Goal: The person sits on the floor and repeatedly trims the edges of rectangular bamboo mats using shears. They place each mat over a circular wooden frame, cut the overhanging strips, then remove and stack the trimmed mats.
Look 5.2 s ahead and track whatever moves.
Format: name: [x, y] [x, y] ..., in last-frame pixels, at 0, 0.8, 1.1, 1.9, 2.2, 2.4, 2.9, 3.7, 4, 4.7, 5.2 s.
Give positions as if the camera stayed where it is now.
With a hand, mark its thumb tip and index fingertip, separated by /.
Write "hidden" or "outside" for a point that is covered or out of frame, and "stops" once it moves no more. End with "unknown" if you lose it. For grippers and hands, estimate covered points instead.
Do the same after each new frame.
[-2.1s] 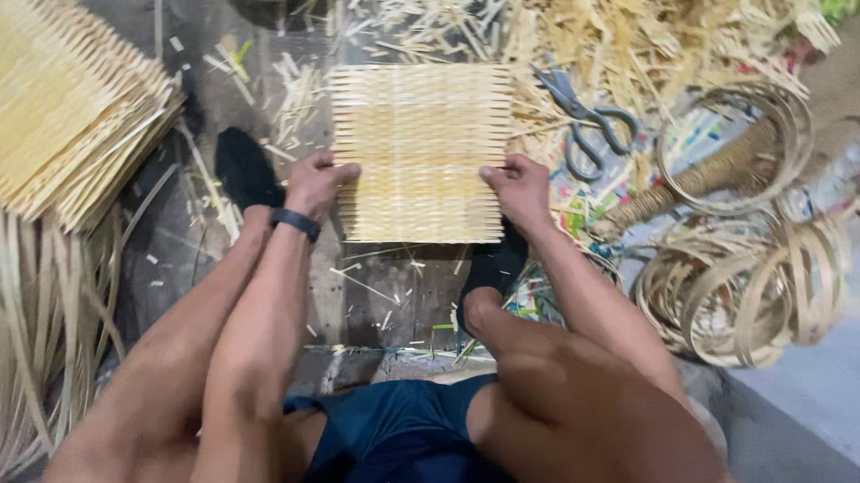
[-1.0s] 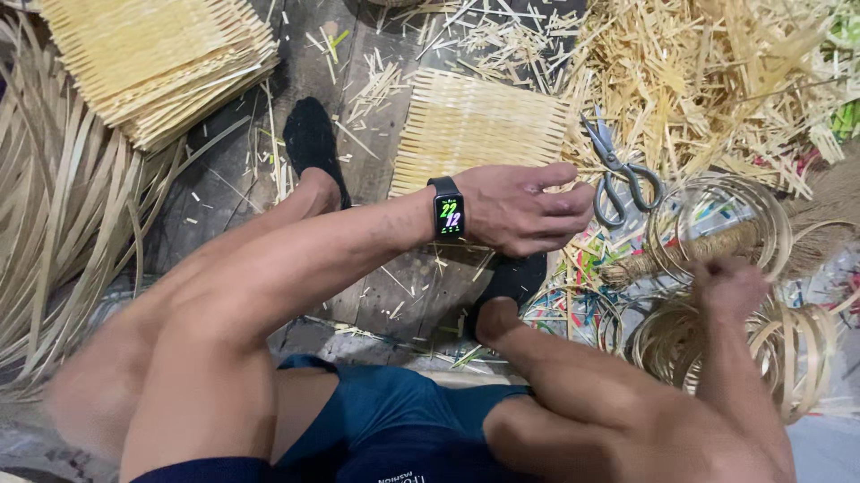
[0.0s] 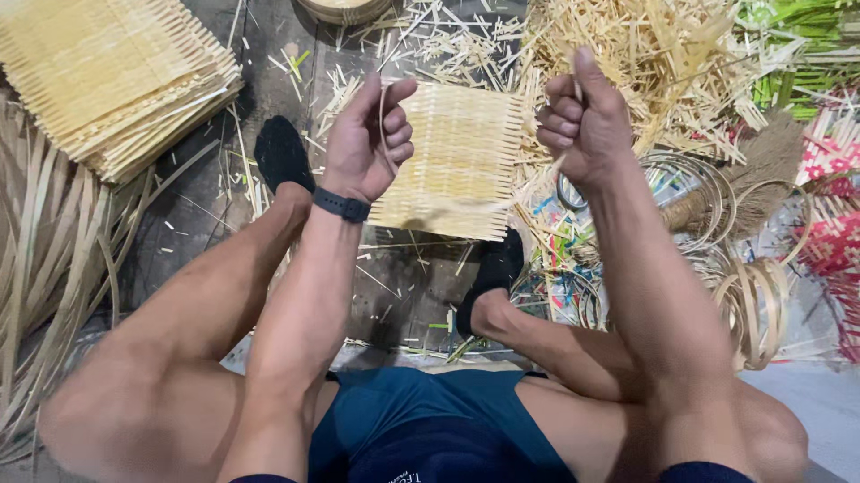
woven bamboo mat: [450, 161] [450, 161] [450, 161] [450, 161] [450, 161] [450, 161] [450, 161] [467, 142] [460, 148] [453, 165] [456, 169]
thin bamboo hoop: [481, 121] [442, 132] [446, 158] [445, 155] [446, 160] [441, 153] [442, 158] [458, 154] [454, 157] [448, 169] [448, 174]
large metal shears: [570, 188] [570, 188] [570, 188] [570, 188] [570, 188] [570, 188] [570, 188] [570, 188] [570, 188] [570, 188] [587, 160]
left hand: [373, 75]/[409, 94] [359, 111]/[370, 113] [386, 145]/[379, 137] [389, 146]/[378, 146] [401, 140]/[397, 132] [513, 200]/[534, 189] [515, 224]/[543, 211] [455, 100]/[456, 89] [456, 97]/[454, 100] [448, 107]/[430, 111] [425, 204]/[441, 189]
right hand: [590, 47]/[563, 95] [504, 146]/[504, 133] [501, 159]/[502, 144] [501, 164]/[507, 158] [496, 162]/[503, 158] [494, 162]/[501, 165] [460, 195]/[466, 171] [410, 217]/[420, 169] [472, 129]/[477, 105] [536, 103]/[527, 112] [577, 202]/[589, 190]

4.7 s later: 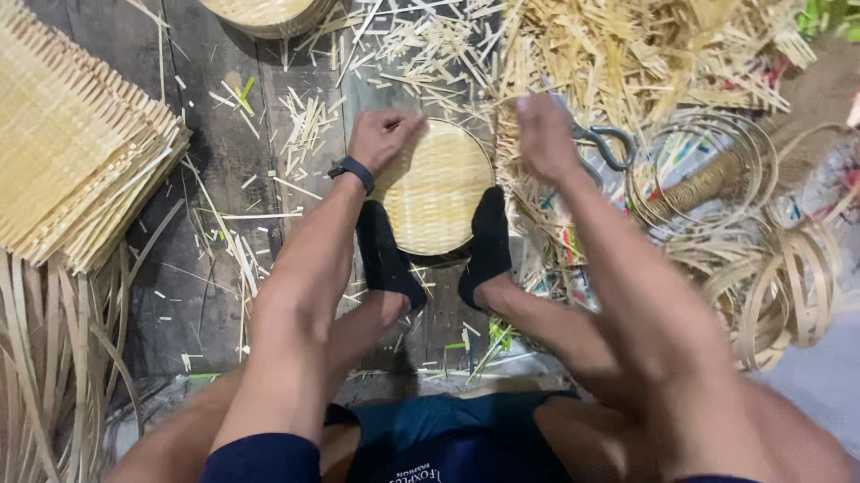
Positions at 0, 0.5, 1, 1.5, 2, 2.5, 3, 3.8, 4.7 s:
woven bamboo mat: [435, 185] [434, 200] [412, 181] [430, 178] [439, 190] [441, 193] [448, 200] stops
thin bamboo hoop: [433, 186] [431, 199] [413, 187] [429, 181] [435, 190] [439, 195] [445, 200] stops
large metal shears: [598, 140] [576, 145] [574, 172] [573, 197] [540, 199] [523, 176] [507, 166] [520, 162] [508, 166]
round wooden form with block base: hidden [434, 191] [414, 185] [430, 179] [438, 190] [442, 195] [448, 200] stops
left hand: [419, 118]/[403, 123] [411, 235]/[424, 219] [454, 202]/[382, 165] [456, 209]/[400, 149] [458, 220]/[421, 151] [457, 229]/[439, 157] [440, 238]/[459, 165] [449, 235]/[434, 158] [436, 245]/[454, 169]
right hand: [517, 99]/[512, 106] [592, 189]/[605, 170] [578, 211]/[586, 191] [550, 205]/[541, 214] [533, 216]/[555, 205] [534, 188]/[554, 172] [530, 185]/[549, 168] [528, 188]/[558, 161] [519, 178]/[546, 156]

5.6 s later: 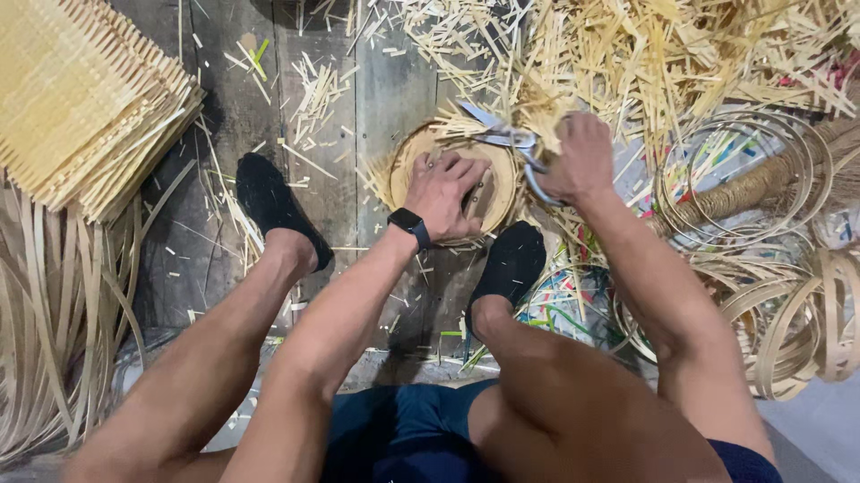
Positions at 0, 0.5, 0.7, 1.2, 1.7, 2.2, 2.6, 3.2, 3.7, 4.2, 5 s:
thin bamboo hoop: [453, 181] [451, 183] [443, 173] [445, 166] [450, 170] [448, 171] [452, 170] [468, 187] [463, 187] [467, 196] [450, 168]
large metal shears: [524, 141] [521, 139] [538, 145] [541, 142] [543, 143] [532, 141] [587, 136] [613, 102] stops
round wooden form with block base: [454, 181] [451, 183] [443, 173] [446, 166] [450, 169] [448, 172] [452, 171] [464, 191] [460, 189] [466, 195] [452, 170]
left hand: [476, 223]/[483, 158] [453, 234]/[488, 182] [483, 212]/[463, 147] [469, 203]/[451, 131] [457, 221]/[475, 146] [488, 200]/[469, 143] [477, 208]/[480, 155] [468, 126]/[462, 123] [403, 151]/[398, 149] [410, 177]/[402, 174] [410, 195]/[413, 187]
right hand: [540, 161]/[568, 135] [538, 159]/[565, 133] [555, 162]/[578, 146] [551, 164]/[575, 155] [555, 165]/[584, 158] [536, 161]/[565, 140] [579, 147]/[594, 142] [513, 172]/[522, 175] [624, 140]/[605, 134] [522, 198]/[522, 200] [509, 189]/[509, 190]

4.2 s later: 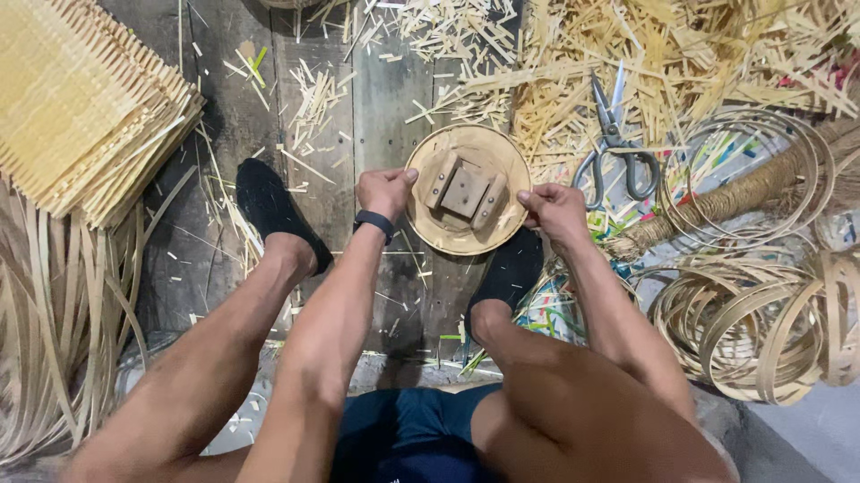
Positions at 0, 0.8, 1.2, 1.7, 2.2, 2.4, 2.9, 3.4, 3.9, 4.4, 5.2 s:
woven bamboo mat: hidden hidden [465, 146] [418, 157] [424, 102] outside outside outside stops
thin bamboo hoop: [466, 189] [449, 161] [465, 146] [418, 157] [424, 102] outside outside outside stops
round wooden form with block base: [466, 189] [453, 163] [479, 174] [578, 158] [590, 159] [587, 155] [582, 140] [518, 135] [438, 161] stops
woven bamboo mat: [73, 99] [73, 99] [73, 99] [73, 99] [73, 99] [73, 99] [73, 99] [73, 99] [73, 99] [72, 97] [125, 111]
left hand: [410, 170]/[403, 168] [410, 187]/[413, 180] [437, 166]/[432, 141] [363, 124]/[358, 128] [409, 187]/[423, 161] [328, 65]/[336, 28] outside [457, 118]/[458, 112] [223, 109]/[203, 74] [129, 140]/[99, 135] [129, 147]/[89, 150]
right hand: [522, 192]/[522, 194] [508, 183]/[509, 184] [482, 183]/[477, 165] [585, 171]/[608, 152] [573, 171]/[616, 130] [571, 173]/[613, 130] [567, 165]/[611, 120] [592, 133]/[566, 109] [523, 168]/[523, 166] [536, 189]/[537, 180] [605, 158]/[602, 160]

